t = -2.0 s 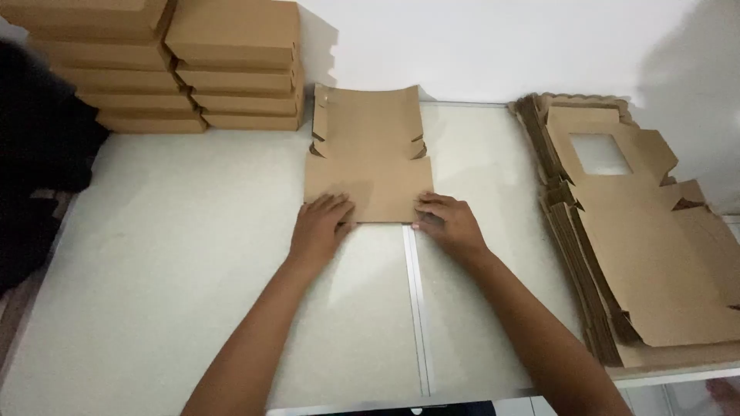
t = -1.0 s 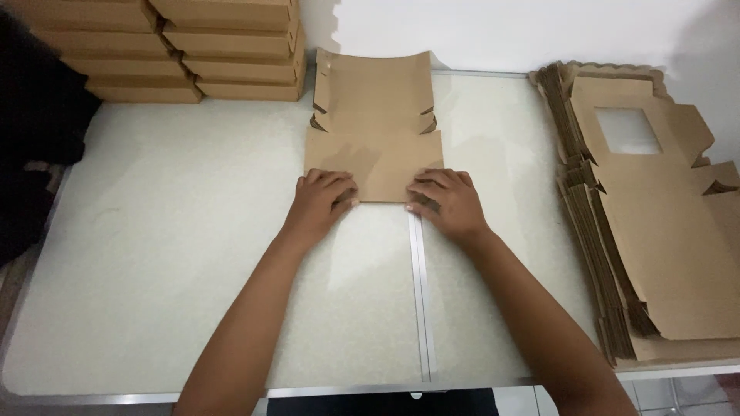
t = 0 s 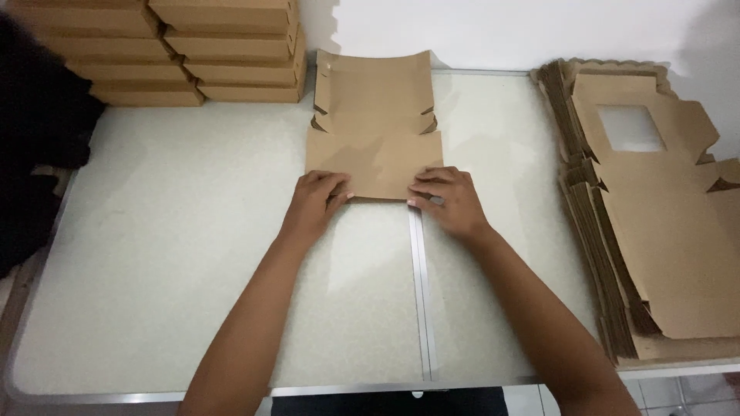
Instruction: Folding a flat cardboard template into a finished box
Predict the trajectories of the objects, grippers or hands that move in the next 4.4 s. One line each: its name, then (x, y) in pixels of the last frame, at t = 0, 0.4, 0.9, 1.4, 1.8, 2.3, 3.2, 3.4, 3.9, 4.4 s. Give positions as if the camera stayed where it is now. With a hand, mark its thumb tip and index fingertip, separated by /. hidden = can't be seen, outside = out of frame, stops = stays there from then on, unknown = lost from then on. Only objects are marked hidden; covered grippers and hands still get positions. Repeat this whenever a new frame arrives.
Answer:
brown cardboard box template: (375, 128) (375, 128) (375, 128) (375, 128) (375, 128) (375, 127) (389, 122) (389, 121) (386, 126) (384, 124)
left hand: (349, 194)/(349, 181) (346, 197)/(342, 176) (339, 187)/(310, 150) (341, 187)/(314, 147) (348, 193)/(324, 152) (347, 193)/(327, 155) (363, 200)/(369, 193) (357, 199)/(364, 187) stops
right hand: (409, 198)/(409, 189) (411, 201)/(411, 187) (419, 189)/(438, 152) (419, 190)/(435, 153) (419, 192)/(424, 157) (429, 187)/(429, 173) (406, 204)/(424, 174) (402, 206)/(416, 175) (400, 212)/(410, 175) (408, 211)/(412, 185)

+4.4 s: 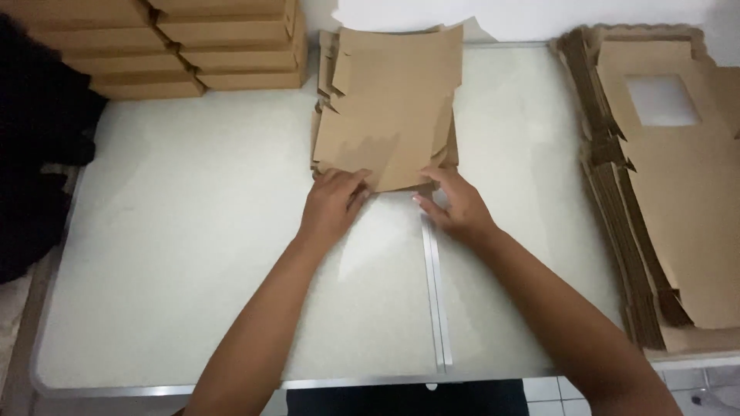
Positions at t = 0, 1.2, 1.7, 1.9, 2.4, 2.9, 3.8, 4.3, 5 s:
brown cardboard box template: (390, 110) (420, 110) (412, 120) (414, 122) (393, 117) (390, 117) (390, 121) (390, 129) (390, 136)
left hand: (367, 193)/(370, 174) (341, 185)/(353, 161) (348, 187)/(358, 178) (355, 191)/(362, 184) (331, 180)/(334, 175) (318, 182)/(327, 174) (343, 182)/(336, 180) (343, 183)/(337, 181) (344, 194)/(345, 182)
right hand: (418, 200)/(421, 172) (455, 182)/(458, 176) (457, 170)/(465, 174) (444, 182)/(450, 183) (453, 171)/(458, 175) (455, 174)/(452, 174) (452, 184)/(442, 176) (448, 183)/(439, 175) (435, 190)/(432, 175)

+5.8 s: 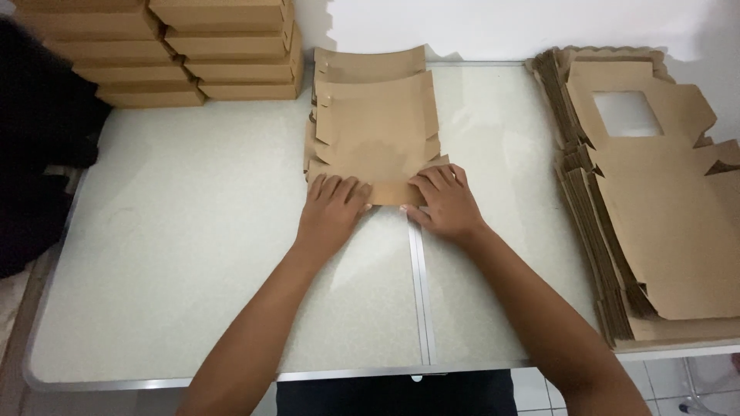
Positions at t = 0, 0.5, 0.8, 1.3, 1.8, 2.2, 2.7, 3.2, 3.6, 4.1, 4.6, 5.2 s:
brown cardboard box template: (377, 143) (376, 150) (373, 154) (375, 166) (374, 160) (369, 162) (394, 153) (416, 171) (423, 171) (423, 174) (422, 192) (422, 195)
left hand: (365, 205)/(366, 190) (373, 210)/(371, 196) (366, 209)/(363, 204) (361, 235)/(361, 220) (364, 230)/(368, 224) (347, 203)/(346, 209) (344, 200)/(350, 207) (343, 221)/(333, 168) (359, 215)/(358, 207) (366, 231)/(371, 207) (381, 228)/(376, 209) (360, 271)/(378, 221)
right hand: (403, 207)/(411, 183) (409, 212)/(411, 192) (405, 214)/(411, 203) (402, 243)/(411, 211) (410, 230)/(425, 218) (426, 222)/(440, 210) (442, 187)/(451, 181) (394, 228)/(384, 225) (404, 221)/(406, 224) (397, 233)/(403, 216) (400, 231)/(403, 215) (418, 258)/(404, 221)

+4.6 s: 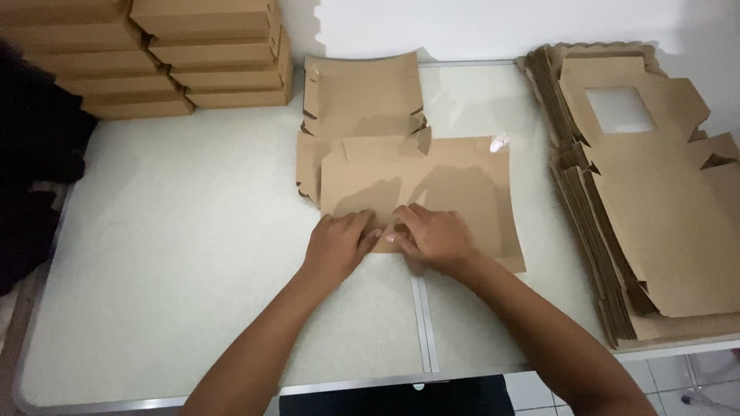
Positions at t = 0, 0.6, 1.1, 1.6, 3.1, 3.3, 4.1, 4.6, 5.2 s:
brown cardboard box template: (419, 196) (419, 200) (417, 199) (418, 197) (419, 184) (419, 184) (417, 159) (419, 171) (399, 184)
left hand: (378, 234)/(372, 215) (358, 280)/(375, 228) (334, 270)/(367, 224) (353, 236)/(365, 226) (371, 218)/(373, 185) (364, 212)/(370, 183) (381, 224)/(367, 220) (391, 264)/(373, 197) (376, 223)/(373, 189)
right hand: (397, 236)/(400, 220) (416, 264)/(401, 226) (407, 249)/(399, 226) (404, 241)/(404, 224) (430, 245)/(423, 213) (432, 244)/(425, 216) (411, 223)/(409, 215) (412, 217)/(417, 193) (415, 220)/(414, 193)

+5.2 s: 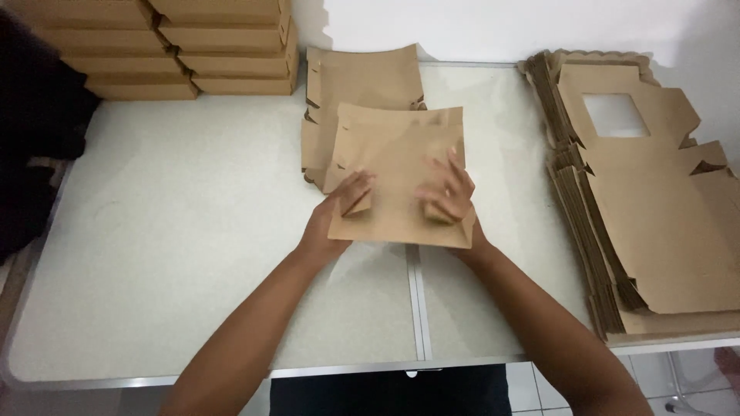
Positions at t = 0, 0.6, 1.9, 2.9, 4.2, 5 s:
brown cardboard box template: (400, 173) (384, 165) (369, 155) (367, 159) (366, 159) (361, 162)
left hand: (376, 212)/(374, 178) (347, 196)/(334, 170) (368, 199)/(375, 194) (351, 187)/(358, 184) (401, 237)/(415, 234) (367, 222)/(367, 207)
right hand: (414, 210)/(414, 183) (434, 206)/(434, 206) (397, 238)/(394, 226) (427, 216)/(423, 219) (406, 234)/(402, 219) (428, 201)/(445, 159)

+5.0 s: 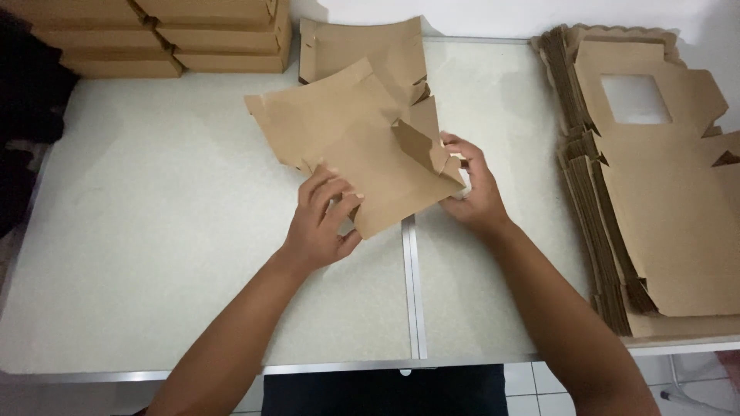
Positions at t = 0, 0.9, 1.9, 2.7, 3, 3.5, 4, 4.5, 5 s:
brown cardboard box template: (356, 150) (354, 144) (346, 135) (350, 133) (357, 134) (365, 134) (366, 133) (365, 133) (371, 127)
left hand: (362, 215)/(362, 200) (357, 209)/(348, 198) (363, 209)/(345, 179) (360, 210)/(345, 215) (357, 207)/(337, 210) (348, 206)/(331, 207) (372, 210)/(337, 183) (340, 212)/(331, 184) (338, 203)/(333, 196)
right hand: (428, 193)/(448, 148) (438, 187)/(439, 147) (421, 177)/(418, 141) (400, 205)/(412, 200) (406, 206)/(416, 202) (408, 197)/(417, 183) (393, 198)/(415, 163) (418, 199)/(427, 164) (429, 197)/(439, 185)

